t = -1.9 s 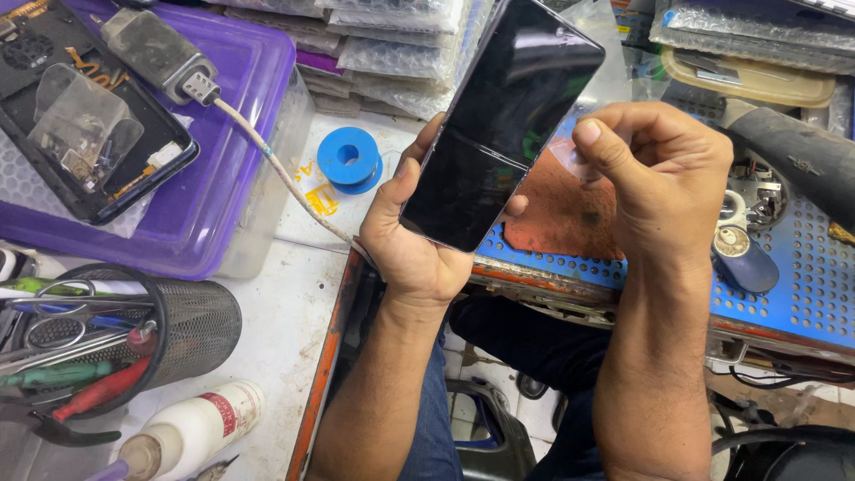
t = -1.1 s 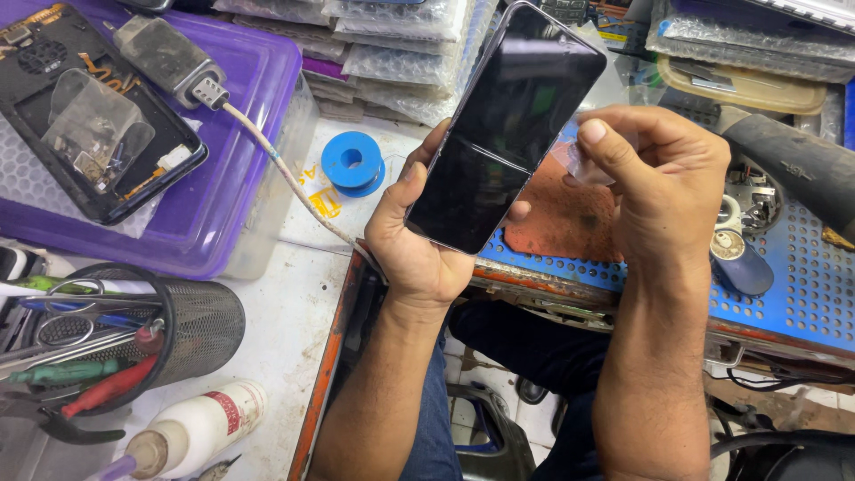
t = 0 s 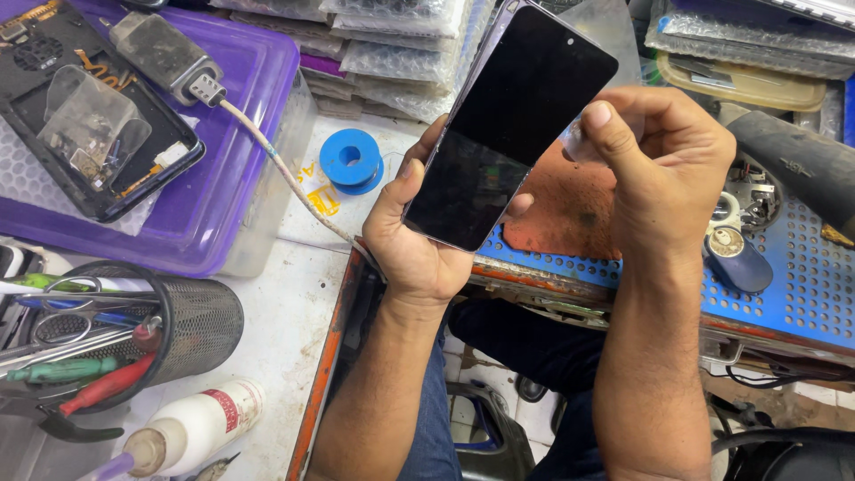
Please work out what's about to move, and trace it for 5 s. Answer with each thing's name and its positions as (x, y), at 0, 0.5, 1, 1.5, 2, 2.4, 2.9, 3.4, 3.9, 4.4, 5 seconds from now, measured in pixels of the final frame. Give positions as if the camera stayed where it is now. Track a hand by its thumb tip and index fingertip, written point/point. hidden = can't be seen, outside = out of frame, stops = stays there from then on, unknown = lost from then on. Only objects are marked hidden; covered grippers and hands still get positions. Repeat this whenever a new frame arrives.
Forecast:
purple foldable phone with black screen: (497, 134) (487, 135) (503, 145) (524, 156) (528, 157) (548, 151) (541, 156) (552, 153) (540, 157) (510, 153) (532, 171)
clear plastic sheet: (612, 77) (649, 60) (672, 53) (658, 123) (632, 162) (646, 180) (676, 302) (622, 283) (605, 263) (683, 287) (681, 275)
left hand: (406, 165)/(456, 127) (406, 164)/(445, 126) (480, 204)/(474, 149) (527, 237)/(494, 175) (536, 245)/(499, 180) (545, 255)/(501, 183) (549, 244)/(490, 178) (555, 241)/(493, 185) (551, 252)/(491, 184) (532, 255)/(480, 165) (536, 272)/(485, 184)
right hand: (596, 107)/(597, 109) (650, 92)/(645, 95) (669, 93)/(669, 85) (642, 175)/(683, 137) (617, 207)/(684, 162) (630, 219)/(686, 175) (665, 345)/(769, 318) (601, 293)/(686, 262) (581, 260)/(626, 230) (688, 323)/(793, 306) (686, 311)/(763, 286)

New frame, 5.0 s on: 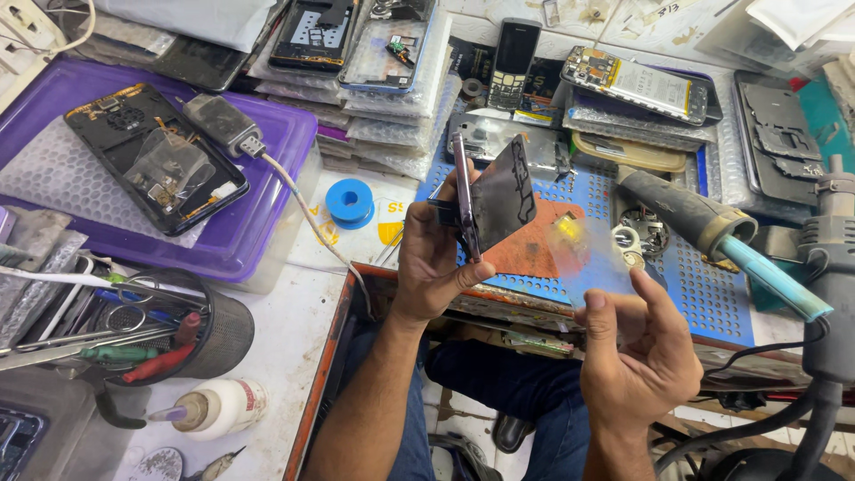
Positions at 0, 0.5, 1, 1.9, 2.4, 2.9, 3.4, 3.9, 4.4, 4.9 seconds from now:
purple foldable phone with black screen: (484, 198) (483, 201) (480, 194) (458, 187) (455, 197) (456, 194) (461, 201) (463, 206) (458, 204) (455, 207)
clear plastic sheet: (590, 271) (573, 279) (566, 275) (567, 256) (584, 244) (568, 232) (571, 231) (578, 247) (575, 253) (563, 259)
left hand: (491, 272)/(452, 206) (490, 271)/(450, 205) (488, 263)/(456, 196) (400, 184)/(475, 159) (404, 188)/(479, 169) (405, 188)/(476, 166) (421, 210)/(475, 185) (411, 205)/(482, 187) (410, 191)/(480, 174) (410, 192)/(481, 181)
right hand: (598, 297)/(640, 273) (580, 301)/(616, 274) (573, 295)/(612, 264) (572, 281)/(605, 254) (582, 261)/(611, 258) (559, 244)/(607, 218) (564, 248)/(612, 226) (562, 255)/(606, 231) (561, 261)/(590, 230) (557, 251)/(571, 224)

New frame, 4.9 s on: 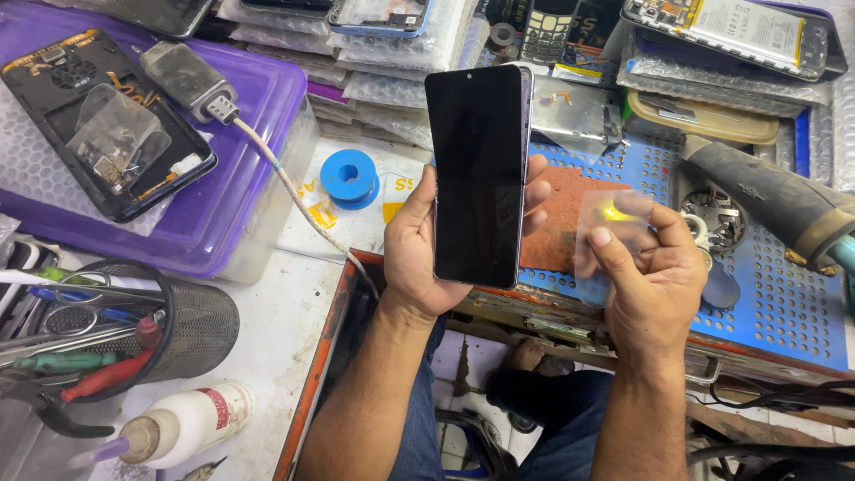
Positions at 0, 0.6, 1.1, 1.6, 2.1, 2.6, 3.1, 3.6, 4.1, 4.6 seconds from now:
purple foldable phone with black screen: (478, 180) (479, 181) (489, 180) (543, 180) (551, 186) (562, 208) (566, 213) (566, 216) (522, 181) (476, 171)
clear plastic sheet: (609, 244) (604, 249) (607, 250) (614, 239) (620, 236) (675, 166) (666, 159) (666, 160) (694, 141) (602, 222)
left hand: (424, 162)/(513, 147) (424, 162)/(513, 150) (424, 185)/(498, 153) (524, 264)/(470, 148) (536, 271)/(474, 153) (546, 276)/(490, 145) (551, 280)/(492, 150) (550, 281)/(494, 145) (506, 249)/(468, 124) (406, 171)/(495, 123)
right hand: (602, 234)/(623, 201) (599, 236)/(616, 211) (601, 231)/(629, 200) (608, 234)/(611, 211) (598, 243)/(607, 211) (639, 216)/(633, 212) (633, 200)/(655, 219) (637, 204)/(652, 226) (655, 173)/(648, 200) (583, 218)/(641, 148)

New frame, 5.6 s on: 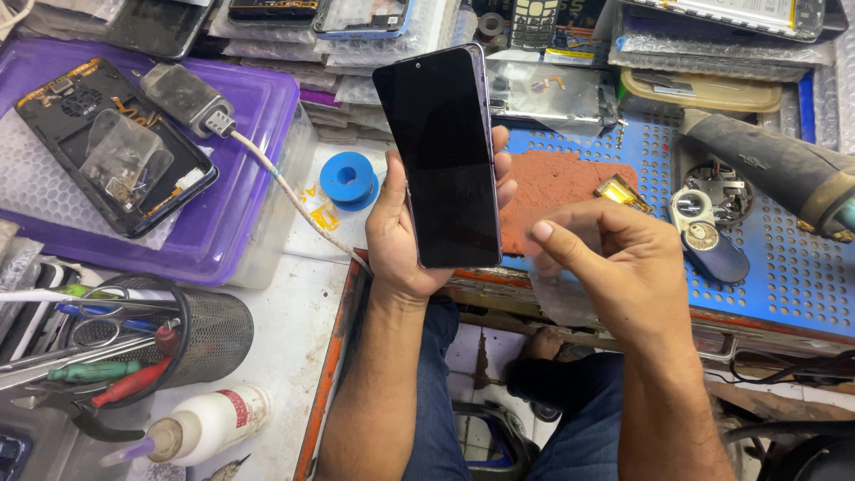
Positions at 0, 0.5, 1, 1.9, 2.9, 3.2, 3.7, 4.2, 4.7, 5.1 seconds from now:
clear plastic sheet: (561, 270) (544, 304) (545, 301) (544, 297) (542, 293) (545, 287) (544, 284) (547, 275) (547, 268) (548, 264)
left hand: (383, 150)/(471, 120) (376, 151)/(459, 115) (378, 151)/(463, 123) (381, 159)/(467, 127) (382, 160)/(471, 132) (382, 160)/(472, 130) (384, 164)/(477, 137) stops
right hand: (541, 231)/(542, 228) (531, 256)/(534, 244) (531, 251)/(531, 246) (528, 251)/(531, 247) (522, 248)/(529, 243) (523, 247)/(531, 236) (521, 245)/(531, 228) (523, 232)/(530, 218) (523, 223)/(528, 207) (523, 213)/(529, 201)

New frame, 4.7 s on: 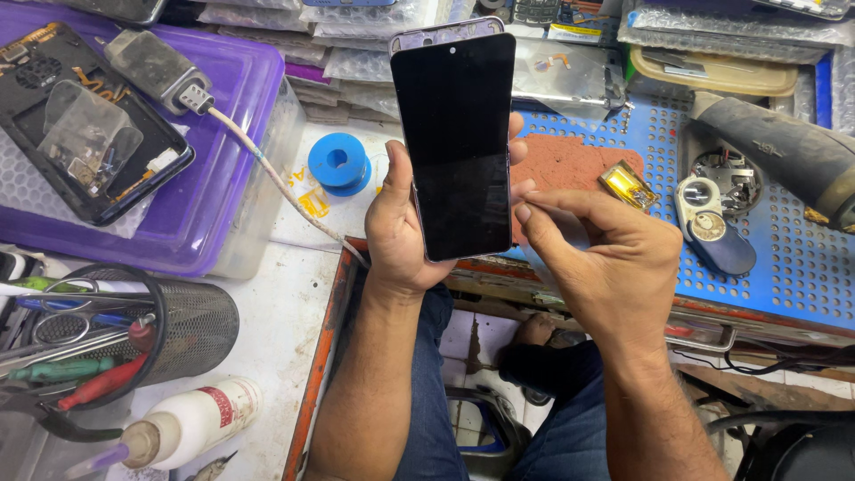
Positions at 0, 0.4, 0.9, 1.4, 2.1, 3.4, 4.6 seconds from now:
clear plastic sheet: (553, 257) (555, 253) (558, 241) (550, 259) (560, 271) (574, 285) (569, 230)
left hand: (384, 144)/(485, 118) (387, 141)/(485, 114) (391, 143)/(487, 120) (386, 141)/(486, 119) (404, 165)/(450, 108) (427, 193)/(433, 111) (489, 219)/(405, 107)
right hand: (529, 209)/(534, 192) (530, 198)/(536, 185) (532, 184)/(541, 172) (530, 201)/(536, 183) (542, 228)/(552, 209) (562, 251)/(582, 209) (608, 154)/(566, 145)

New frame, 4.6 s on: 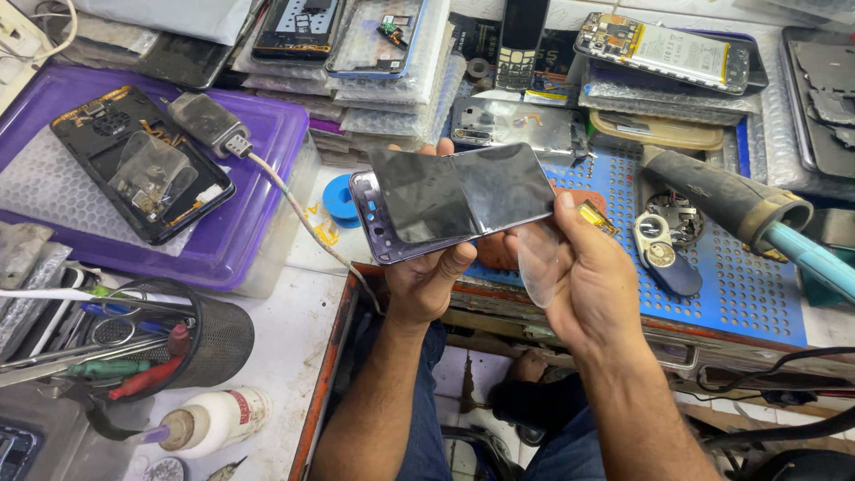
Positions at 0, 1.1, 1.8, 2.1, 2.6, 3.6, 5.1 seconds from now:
purple foldable phone with black screen: (454, 198) (466, 230) (467, 238) (474, 244) (490, 245) (488, 252) (491, 254)
clear plastic sheet: (542, 259) (543, 185) (561, 227) (551, 227) (561, 235) (568, 238) (566, 251)
left hand: (472, 246)/(407, 158) (400, 174)/(500, 182) (408, 185)/(498, 192) (415, 188)/(505, 205) (440, 195)/(511, 209) (437, 198)/(513, 208) (447, 204)/(512, 209)
right hand: (571, 197)/(538, 189) (513, 135)/(498, 143) (553, 196)/(576, 153) (549, 201)/(555, 188) (561, 205)/(568, 191) (563, 208)/(569, 195) (564, 206)/(561, 198)

